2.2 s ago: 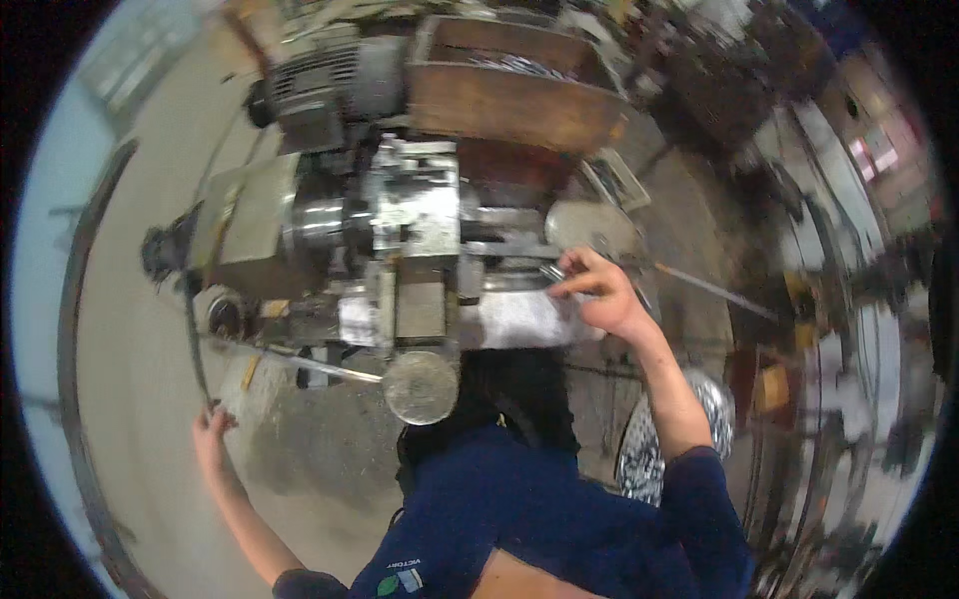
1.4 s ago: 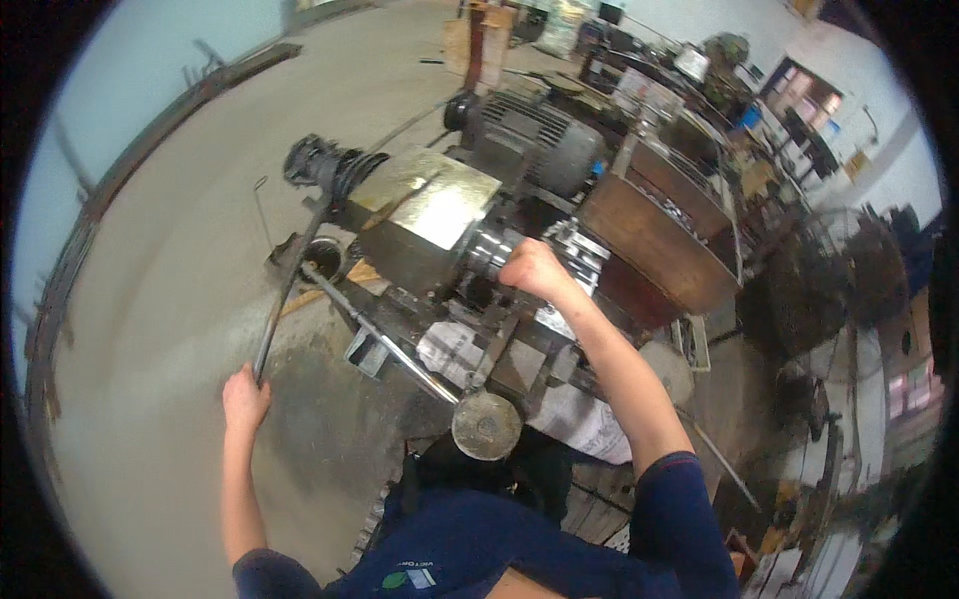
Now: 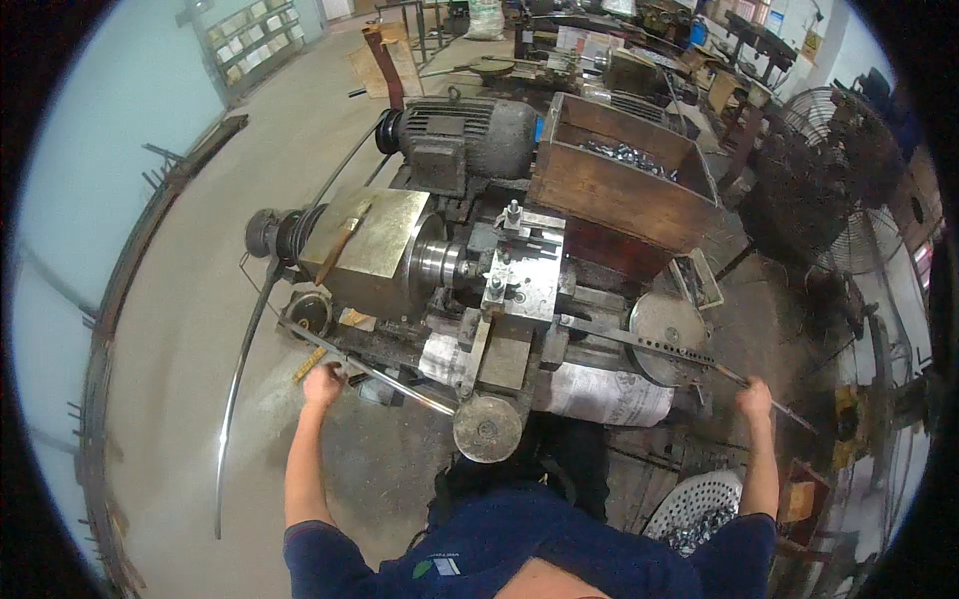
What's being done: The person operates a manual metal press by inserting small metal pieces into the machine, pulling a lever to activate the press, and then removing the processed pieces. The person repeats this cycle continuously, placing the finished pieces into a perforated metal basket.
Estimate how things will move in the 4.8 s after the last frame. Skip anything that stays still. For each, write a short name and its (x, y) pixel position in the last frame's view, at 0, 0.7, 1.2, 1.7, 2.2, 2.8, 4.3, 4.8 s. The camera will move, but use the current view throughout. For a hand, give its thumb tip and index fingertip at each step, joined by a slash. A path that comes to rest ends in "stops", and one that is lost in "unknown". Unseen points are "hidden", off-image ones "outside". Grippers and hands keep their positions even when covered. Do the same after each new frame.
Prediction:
long curved steel clamping lever: (240, 367) (240, 367) (240, 367) (240, 367) (240, 367) (240, 367) (279, 337) (261, 333)
steel feed lever with disc pivot: (761, 397) (697, 437) (694, 436) (760, 394) stops
small shiny metal piece: (468, 268) (468, 268) (468, 268) (468, 268) (468, 268) (468, 268) (591, 145) hidden
left hand: (346, 377)/(338, 365) (325, 337)/(321, 335) (324, 338)/(325, 338) (333, 332)/(336, 339) (375, 387)/(360, 385) (361, 393)/(350, 384) (289, 380)/(289, 382) (267, 373)/(270, 367)
right hand: (741, 395)/(748, 377) (693, 478)/(698, 477) (690, 481)/(700, 471) (750, 394)/(770, 377) (672, 443)/(682, 425) (668, 346)/(670, 321) (594, 181)/(590, 152) (711, 399)/(715, 377)

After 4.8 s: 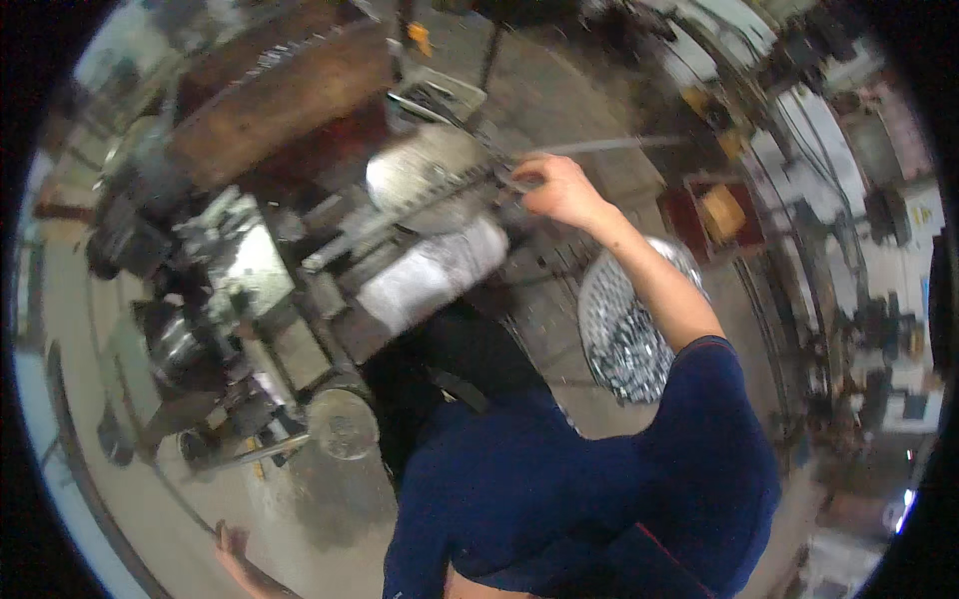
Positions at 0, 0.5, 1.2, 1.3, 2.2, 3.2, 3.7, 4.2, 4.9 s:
long curved steel clamping lever: (187, 506) (179, 506) (189, 513) (178, 499) (178, 499) (228, 540) (199, 550) stops
steel feed lever with disc pivot: (614, 144) (614, 144) (614, 144) (614, 144) (614, 144) (614, 144) (614, 144) (614, 144) (595, 149)
sliding steel tool carriage: (247, 270) (247, 270) (247, 270) (247, 270) (247, 270) (247, 270) (247, 270) (247, 270) (281, 250)
small shiny metal piece: hidden hidden hidden (557, 305) (286, 371) hidden hidden (205, 314) (205, 314)
left hand: (221, 526)/(219, 518) (216, 529)/(216, 523) (219, 532)/(201, 527) (211, 496)/(195, 479) (292, 374)/(288, 362) (264, 543)/(261, 551) (221, 568)/(220, 567) (291, 443)/(277, 439) (224, 484)/(215, 480)
right hand: (532, 197)/(519, 173) (598, 363)/(596, 356) (596, 321)/(594, 314) (562, 315)/(551, 301) (338, 392)/(305, 387) (206, 318)/(207, 302) (204, 311)/(212, 294) (393, 205)/(380, 196) (592, 157)/(593, 144)

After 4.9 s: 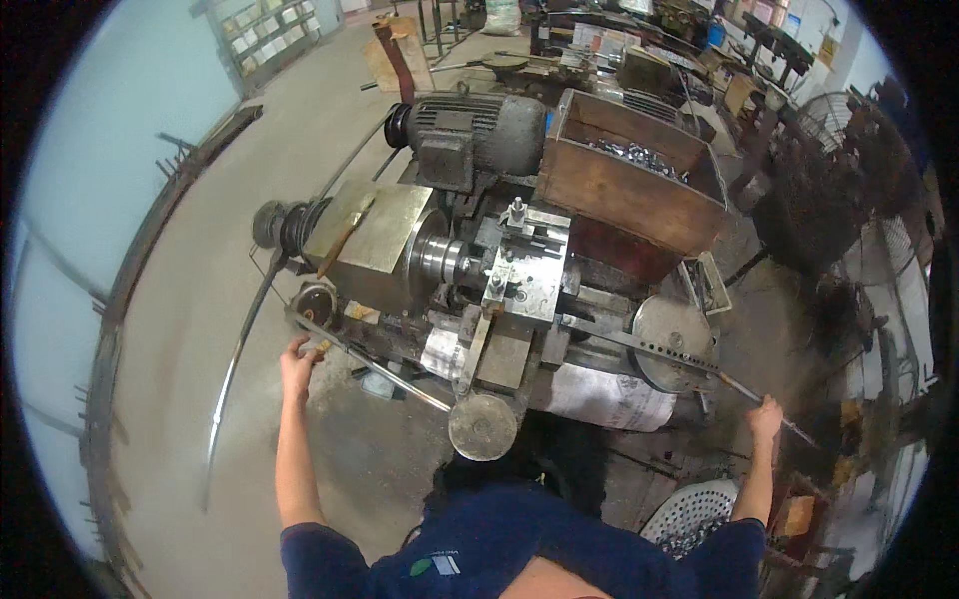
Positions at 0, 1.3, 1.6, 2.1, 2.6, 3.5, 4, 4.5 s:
long curved steel clamping lever: (237, 352) (237, 352) (237, 352) (237, 352) (237, 352) (239, 350) (279, 351) (281, 332)
left hand: (314, 348)/(309, 336) (337, 326)/(334, 326) (325, 343)/(331, 349) (390, 380)/(380, 378) (353, 386)/(344, 376) (234, 374)/(232, 374) (287, 398)/(283, 401) (288, 369)/(289, 361)
right hand: (757, 410)/(765, 401) (749, 421)/(765, 394) (716, 403)/(748, 383) (662, 459)/(670, 446) (670, 345)/(670, 318) (473, 284)/(474, 276) (479, 286)/(482, 274) (622, 235)/(620, 193)

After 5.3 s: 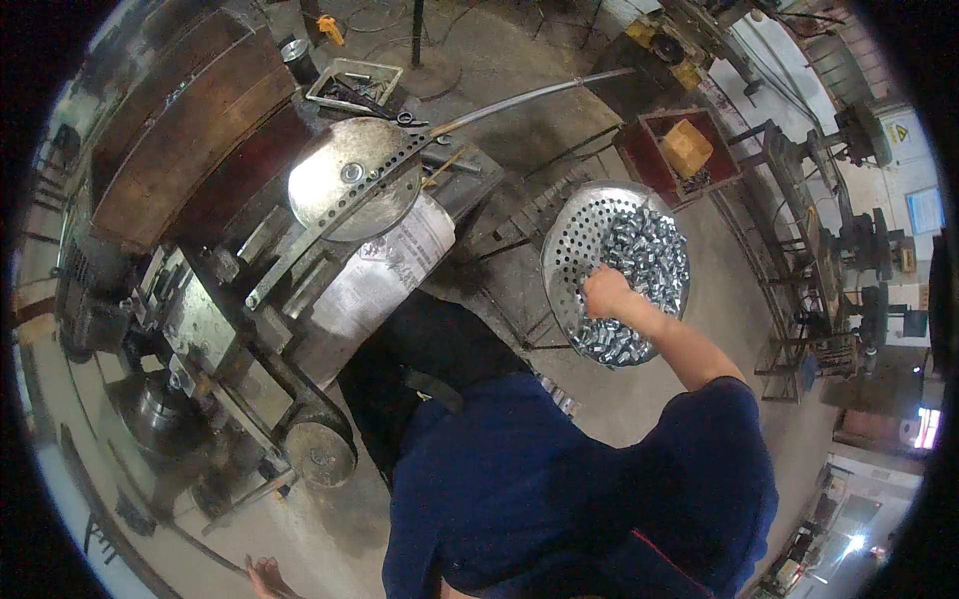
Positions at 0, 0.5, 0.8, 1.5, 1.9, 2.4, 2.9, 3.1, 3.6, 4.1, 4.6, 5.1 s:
long curved steel clamping lever: (207, 550) (213, 551) (213, 549) outside outside outside outside (262, 587) (248, 591) outside stops
steel feed lever with disc pivot: (532, 94) (532, 94) (532, 94) (532, 94) (532, 94) (532, 94) (532, 94) (532, 94) (532, 94) (532, 94) (538, 92) (563, 117)
sliding steel tool carriage: (198, 322) (198, 322) (198, 322) (198, 322) (198, 322) (198, 322) (198, 322) (198, 322) (198, 322) (198, 322) (198, 322) (215, 301)
small shiny metal piece: hidden hidden hidden (246, 419) (226, 435) (196, 451) hidden hidden hidden (168, 380) stops
left hand: (234, 577)/(245, 566) (245, 563)/(250, 554) (250, 559)/(253, 553) (244, 403)/(263, 382) (234, 403)/(245, 401) (205, 439)/(209, 435) (250, 571)/(232, 567) (303, 589)/(295, 591) outside (249, 552)/(242, 554) (278, 486)/(272, 485) (231, 516)/(229, 510)
right hand: (594, 309)/(596, 296) (584, 302)/(590, 293) (586, 306)/(590, 299) (309, 423)/(267, 426) (293, 447)/(251, 437) (245, 446)/(224, 447) (194, 372)/(189, 363) (188, 380)/(185, 372) (177, 378)/(181, 361) (197, 324)/(186, 318) (457, 131)/(444, 111) (538, 128)/(538, 116)

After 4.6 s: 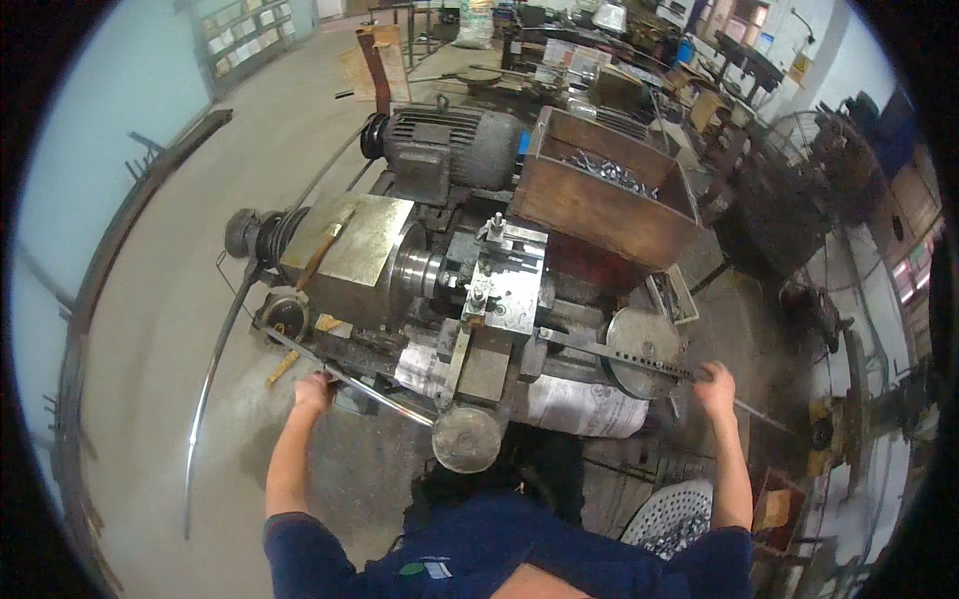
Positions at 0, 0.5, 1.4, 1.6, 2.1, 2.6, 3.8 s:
steel feed lever with disc pivot: (746, 406) (735, 432) (673, 445) (707, 440) (741, 417) stops
left hand: (331, 389)/(326, 381) (293, 349)/(294, 345) (308, 342)/(306, 339) (314, 340)/(312, 340) (326, 374)/(323, 377) (360, 397)/(350, 394) (207, 396)/(203, 398)
right hand: (699, 386)/(704, 369) (719, 425)/(726, 418) (670, 482)/(684, 466) (707, 451)/(719, 433) (675, 439)/(700, 415) (644, 461)/(649, 448) (451, 297)/(458, 289)

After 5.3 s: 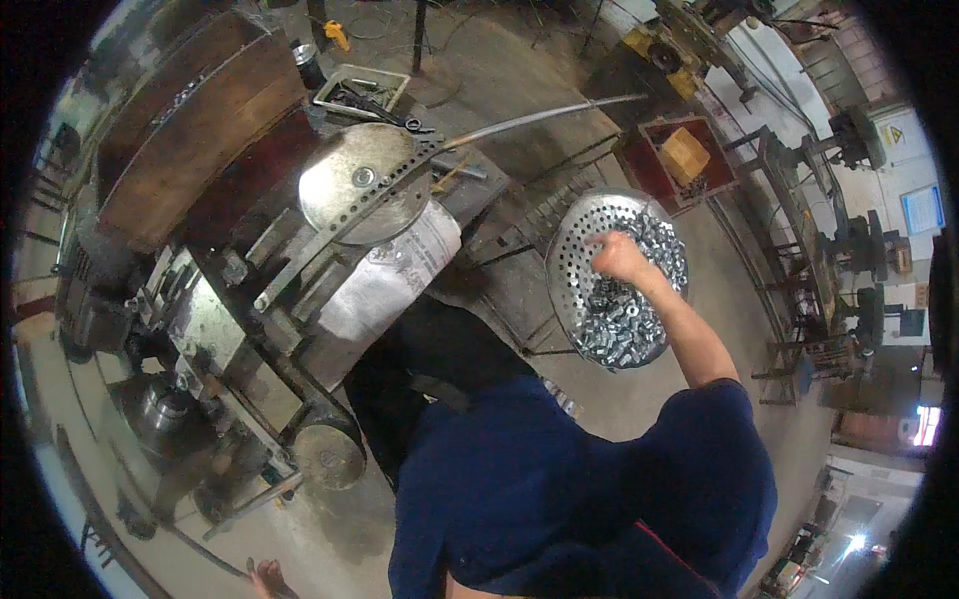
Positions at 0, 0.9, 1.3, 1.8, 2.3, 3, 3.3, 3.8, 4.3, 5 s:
long curved steel clamping lever: (207, 551) (268, 591) (268, 591) (268, 591) (268, 591) (250, 578) (241, 588) (251, 596) stops
steel feed lever with disc pivot: (542, 115) (542, 115) (542, 115) (542, 115) (542, 115) (542, 115) (542, 115) (542, 115) (546, 116) (514, 222)
sliding steel tool carriage: (204, 317) (204, 317) (204, 317) (204, 317) (204, 317) (204, 317) (204, 317) (204, 317) (234, 298) (219, 318)
small shiny metal piece: hidden (342, 319) (245, 399) (220, 431) hidden hidden hidden (184, 367) stops
left hand: (247, 563)/(250, 555) (215, 450)/(218, 430) (229, 406)/(250, 388) (224, 420)/(237, 425) outside outside outside (296, 485)/(285, 477) (242, 524)/(247, 521) (233, 508)/(232, 507)
right hand: (596, 257)/(591, 249) (404, 332)/(361, 331) (301, 422)/(263, 418) (270, 436)/(245, 440) (198, 365)/(199, 360) (191, 381)/(191, 372) (194, 380)/(193, 373) (413, 184)/(397, 173) (546, 124)/(546, 112) (555, 254)/(559, 241)

